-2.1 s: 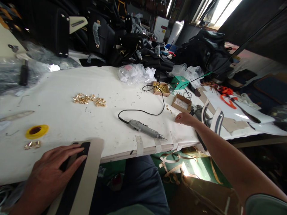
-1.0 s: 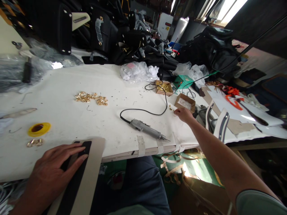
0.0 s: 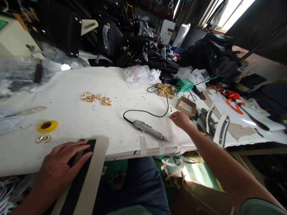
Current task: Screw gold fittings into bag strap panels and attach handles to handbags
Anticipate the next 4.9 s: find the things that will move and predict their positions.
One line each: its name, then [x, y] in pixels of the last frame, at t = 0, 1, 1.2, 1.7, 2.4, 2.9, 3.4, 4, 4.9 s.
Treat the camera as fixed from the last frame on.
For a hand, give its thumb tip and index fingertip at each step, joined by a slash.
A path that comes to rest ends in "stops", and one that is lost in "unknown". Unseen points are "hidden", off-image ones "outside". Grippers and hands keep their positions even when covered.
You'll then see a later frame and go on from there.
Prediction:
beige and black bag panel with handle: [83, 176] [80, 193] [82, 190] [80, 198] [78, 198] [79, 197] [81, 190] [82, 192] [79, 197]
gray electric screwdriver: [149, 130] [149, 130] [149, 130] [149, 130] [149, 130] [149, 130] [147, 132] [139, 108] [90, 128]
right hand: [171, 117]/[171, 119] [169, 118]/[170, 120] [147, 126]/[148, 127] [90, 154]/[92, 156] [91, 153]/[96, 153] [93, 151]/[95, 151] [132, 136]/[136, 125] [133, 113]/[119, 114] [52, 147]/[74, 149]

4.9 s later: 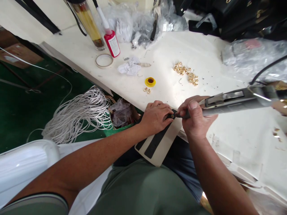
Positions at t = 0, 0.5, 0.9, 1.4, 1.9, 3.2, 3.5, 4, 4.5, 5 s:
beige and black bag panel with handle: [159, 139] [158, 140] [159, 141] [159, 141] [161, 141] [159, 134] [165, 139] [168, 150] [155, 145] [151, 146]
gray electric screwdriver: [229, 102] [224, 102] [219, 101] [219, 100] [224, 100] [216, 121] stops
gold ring fitting: [148, 91] [148, 91] [148, 91] [148, 91] [148, 91] [148, 91] [148, 91] [148, 91] [147, 93] [156, 114]
left hand: [173, 120]/[173, 115] [173, 120]/[172, 115] [173, 120]/[171, 116] [174, 119]/[174, 114] [174, 120]/[173, 116] [173, 119]/[176, 108] [170, 118]/[172, 102] [160, 150]/[162, 127] [152, 147]/[154, 143] [149, 148]/[150, 145]
right hand: [191, 101]/[189, 110] [185, 104]/[187, 113] [182, 103]/[183, 110] [180, 106]/[184, 112] [185, 104]/[188, 110] [208, 131]/[206, 127] [168, 162]/[161, 153] [176, 161]/[173, 163] [149, 95]/[152, 93] [151, 93]/[149, 93]

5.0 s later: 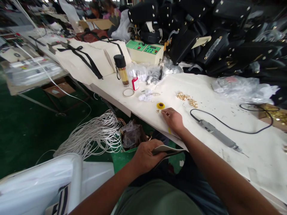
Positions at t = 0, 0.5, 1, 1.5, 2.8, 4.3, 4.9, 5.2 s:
beige and black bag panel with handle: [169, 152] [185, 167] [196, 179] [199, 183] [209, 182] [185, 159] [183, 152] [184, 151]
gold ring fitting: [170, 127] [190, 156] [201, 170] [202, 169] [206, 172] hidden hidden hidden
small flat-head metal screw: hidden hidden hidden hidden hidden [176, 171] [177, 159] [180, 160]
left hand: [167, 153]/[168, 151] [175, 163]/[183, 163] [186, 170]/[196, 172] [189, 173]/[200, 175] [197, 178]/[208, 180] [197, 150]/[197, 147] [196, 139]/[195, 137] [195, 139]/[193, 137]
right hand: [163, 112]/[161, 113] [192, 159]/[186, 156] [203, 173]/[196, 172] [203, 174]/[198, 171] [211, 190]/[204, 173] [203, 150]/[205, 156] [201, 136]/[208, 143] [199, 136]/[208, 141]

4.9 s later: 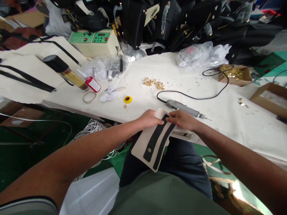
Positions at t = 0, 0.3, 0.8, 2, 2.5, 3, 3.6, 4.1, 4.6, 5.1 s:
beige and black bag panel with handle: [154, 140] [155, 140] [155, 139] [155, 134] [153, 138] [156, 141] [156, 142] [155, 144] [155, 144] [155, 142]
small flat-head metal screw: [149, 150] [152, 149] [151, 148] [147, 144] [148, 145] [149, 148] [151, 148] stops
small flat-head metal screw: hidden hidden hidden hidden hidden hidden [175, 120] [171, 120] [166, 119] [163, 119]
left hand: [163, 123]/[164, 121] [164, 123]/[162, 122] [162, 122]/[159, 110] [165, 118]/[163, 115] [165, 120]/[164, 117] stops
right hand: [167, 120]/[174, 123] [166, 119]/[174, 122] [165, 119]/[170, 121] [260, 123]/[256, 122] [250, 114]/[250, 116] [250, 115]/[250, 117] [178, 118]/[180, 120] [164, 119]/[164, 121] stops

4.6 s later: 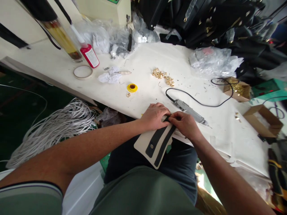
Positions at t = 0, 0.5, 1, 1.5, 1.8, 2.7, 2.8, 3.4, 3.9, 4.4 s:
gray electric screwdriver: [191, 112] [191, 112] [190, 111] [219, 100] [215, 101] [206, 104] [205, 104] [204, 103] [207, 101] [215, 89]
right hand: [170, 119]/[171, 120] [169, 118]/[170, 120] [186, 111]/[188, 106] [195, 100]/[195, 107] [192, 100]/[190, 108] [180, 107]/[180, 110] [178, 108]/[180, 110] [176, 106]/[179, 108] [179, 105]/[181, 109] [191, 98]/[191, 101]

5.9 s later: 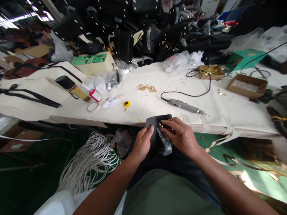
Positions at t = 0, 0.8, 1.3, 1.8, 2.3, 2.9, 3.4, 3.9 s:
beige and black bag panel with handle: [158, 136] [160, 135] [158, 134] [164, 134] [155, 126] [157, 131] stops
gold ring fitting: [161, 125] [162, 125] [156, 119] [158, 112] [150, 106] [152, 111] [152, 110] [150, 110]
left hand: [154, 126]/[159, 126] [157, 127]/[162, 128] [150, 119]/[153, 119] [160, 131]/[162, 129] [156, 128]/[149, 142] [156, 128]/[152, 137] [156, 127]/[149, 139] [155, 126]/[152, 133]
right hand: [164, 130]/[161, 124] [164, 128]/[164, 126] [171, 129]/[172, 126] [174, 124]/[175, 122] [166, 144]/[168, 142] [168, 147]/[163, 142] [169, 145]/[164, 142] [169, 153]/[166, 143]

